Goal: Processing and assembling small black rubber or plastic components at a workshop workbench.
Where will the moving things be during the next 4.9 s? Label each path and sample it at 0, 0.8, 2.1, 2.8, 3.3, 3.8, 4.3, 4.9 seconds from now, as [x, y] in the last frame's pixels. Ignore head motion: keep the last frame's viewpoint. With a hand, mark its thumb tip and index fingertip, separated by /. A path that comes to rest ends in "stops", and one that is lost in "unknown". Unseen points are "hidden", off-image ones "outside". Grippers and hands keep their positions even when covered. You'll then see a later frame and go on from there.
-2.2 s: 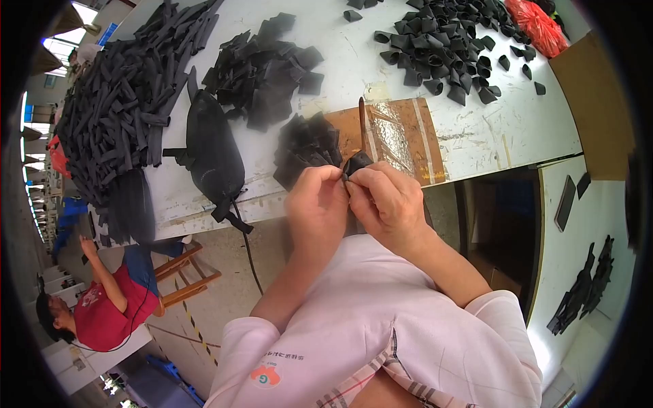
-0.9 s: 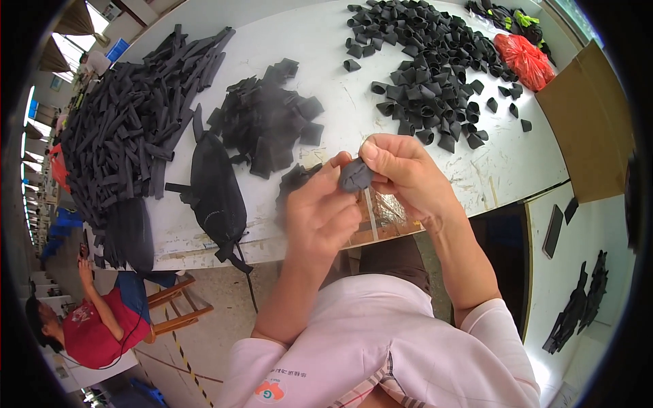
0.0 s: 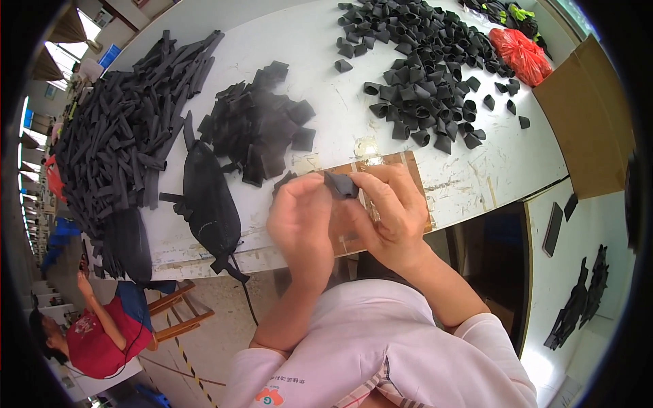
small black fabric sleeve: hidden hidden hidden [357, 256] [354, 240] [338, 229] [342, 234] [348, 199]
left hand: [320, 188]/[320, 180] [322, 198]/[324, 194] [319, 236]/[315, 233] [340, 253]/[340, 252] [342, 252]/[344, 245] [339, 241]/[337, 239] [334, 229]/[330, 220] [328, 192]/[337, 174]
right hand: [348, 204]/[359, 178] [356, 201]/[360, 189] [357, 231]/[355, 243] [356, 230]/[342, 233] [355, 228]/[350, 219] [347, 246]/[348, 234] [358, 228]/[355, 230] [354, 172]/[359, 196]

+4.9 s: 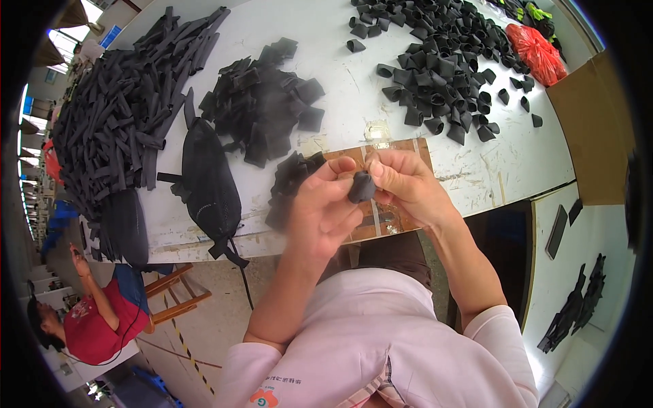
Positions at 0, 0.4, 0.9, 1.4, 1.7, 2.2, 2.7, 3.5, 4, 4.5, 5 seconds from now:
small black fabric sleeve: [361, 187] [377, 182] [352, 180] [422, 83] hidden hidden hidden hidden hidden hidden hidden
small black fabric sleeve: hidden hidden hidden hidden hidden [338, 223] [346, 214] [362, 214] [360, 214] [363, 181] [358, 178]
left hand: [340, 177]/[351, 158] [368, 178]/[368, 157] [322, 175]/[330, 171] [330, 186]/[327, 182] [332, 213]/[327, 205] [322, 221]/[324, 216] [340, 214]/[341, 215] [349, 217]/[346, 204] [347, 211]/[344, 199] [343, 182]/[351, 155] [337, 169]/[348, 149]
right hand: [370, 158]/[374, 183] [373, 192]/[384, 163] [366, 184]/[377, 179] [427, 112]/[412, 118] [395, 182]/[383, 194] [348, 222]/[340, 221] [361, 226]/[364, 225] [371, 212]/[368, 207] [378, 207]/[380, 219] [374, 153]/[374, 177] [372, 154]/[373, 182]

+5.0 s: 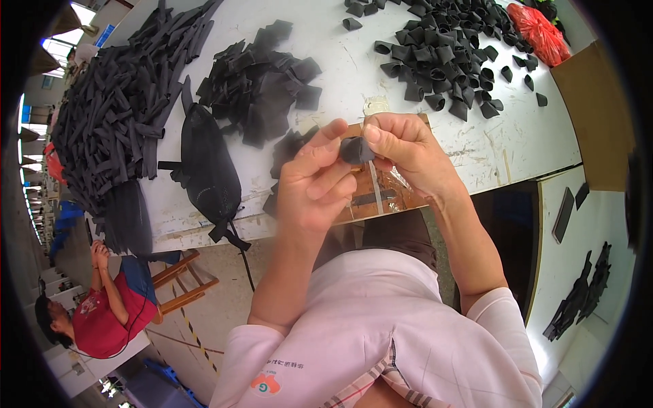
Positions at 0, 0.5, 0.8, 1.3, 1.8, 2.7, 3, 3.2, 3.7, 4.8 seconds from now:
small black fabric sleeve: [355, 151] [364, 148] [339, 137] [342, 140] [349, 148] [356, 139] [376, 117] [376, 117] hidden hidden
left hand: [332, 143]/[343, 122] [364, 147]/[362, 124] [300, 139]/[307, 128] [308, 146]/[314, 135] [318, 148]/[323, 141] [344, 155]/[342, 142] [362, 149]/[352, 127] [358, 141]/[353, 129] [275, 206]/[260, 193] [354, 206]/[355, 197]
right hand: [368, 126]/[371, 156] [373, 140]/[377, 130] [358, 156]/[366, 138] [366, 151]/[373, 141] [366, 148]/[370, 142] [372, 141]/[374, 140] [391, 127]/[384, 144] [395, 126]/[386, 145] [428, 130]/[413, 136] [367, 193]/[362, 191]

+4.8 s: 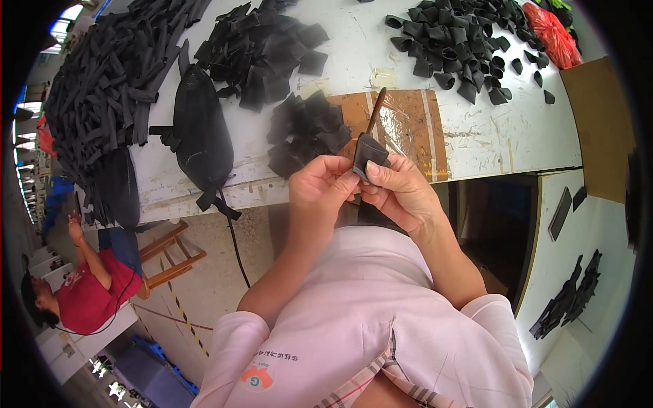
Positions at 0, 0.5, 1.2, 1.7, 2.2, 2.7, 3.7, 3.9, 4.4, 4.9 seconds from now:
small black fabric sleeve: [369, 157] [365, 156] [358, 159] [350, 169] [344, 164] [364, 149] [359, 104] [352, 99] [363, 113] [377, 78]
left hand: [356, 175]/[357, 166] [353, 175]/[353, 167] [345, 172]/[345, 168] [340, 174]/[340, 173] [331, 159]/[326, 150] [347, 148]/[345, 136] [332, 91]/[339, 82] [314, 96]/[325, 87] [336, 103]/[341, 92] [345, 122]/[337, 124]
right hand: [372, 162]/[365, 159] [367, 162]/[361, 163] [358, 164]/[354, 163] [358, 179]/[359, 167] [355, 172]/[358, 157] [386, 138]/[383, 151] [368, 124]/[386, 104] [379, 113]/[389, 105] [379, 120]/[391, 111] [402, 81]/[407, 85]

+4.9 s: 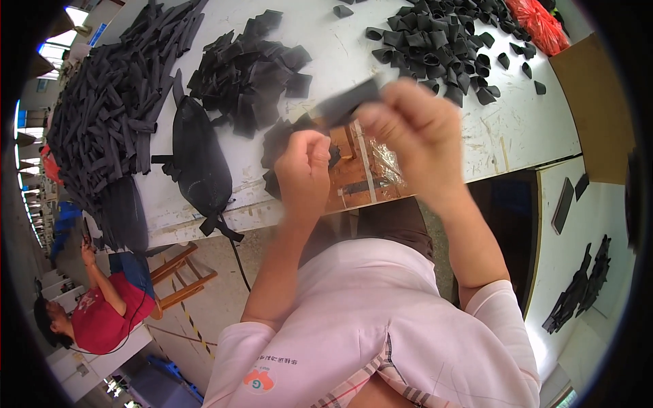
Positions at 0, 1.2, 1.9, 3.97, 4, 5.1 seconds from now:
small black fabric sleeve: hidden [345, 179] [355, 176] [350, 162] [350, 162] [346, 180]
left hand: [330, 143]/[324, 146] [341, 179]/[336, 172] [340, 177]/[345, 179] [341, 174]/[345, 173] [341, 175]/[344, 174] [344, 185]/[342, 180]
right hand: [372, 103]/[379, 106] [367, 174]/[372, 177] [368, 198]/[367, 189] [351, 181]/[350, 173] [351, 180]/[351, 174] [354, 175]/[351, 176]

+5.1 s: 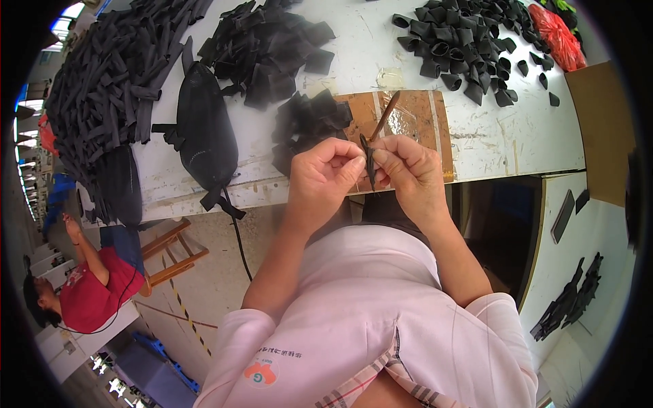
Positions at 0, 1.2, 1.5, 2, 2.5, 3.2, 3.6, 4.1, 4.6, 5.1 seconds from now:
small black fabric sleeve: [368, 161] [364, 148] [365, 167] [375, 158] [388, 110] [383, 116] [366, 114] hidden hidden hidden
small black fabric sleeve: hidden hidden hidden hidden hidden hidden hidden [343, 116] [350, 144] [371, 191]
left hand: [366, 166]/[364, 160] [351, 157]/[354, 152] [356, 157]/[357, 153] [359, 163]/[363, 145] [352, 114]/[375, 83] [373, 104]/[378, 95] [328, 112]/[338, 104] [346, 116]/[340, 108] [333, 147]/[332, 137] [353, 167]/[363, 167]
right hand: [376, 157]/[373, 158] [368, 167]/[370, 158] [365, 163]/[370, 154] [381, 151]/[382, 149] [404, 80]/[402, 116] [378, 141]/[395, 106] [388, 125]/[396, 114] [446, 81]/[426, 88] [370, 159]/[361, 160] [379, 188]/[387, 180]

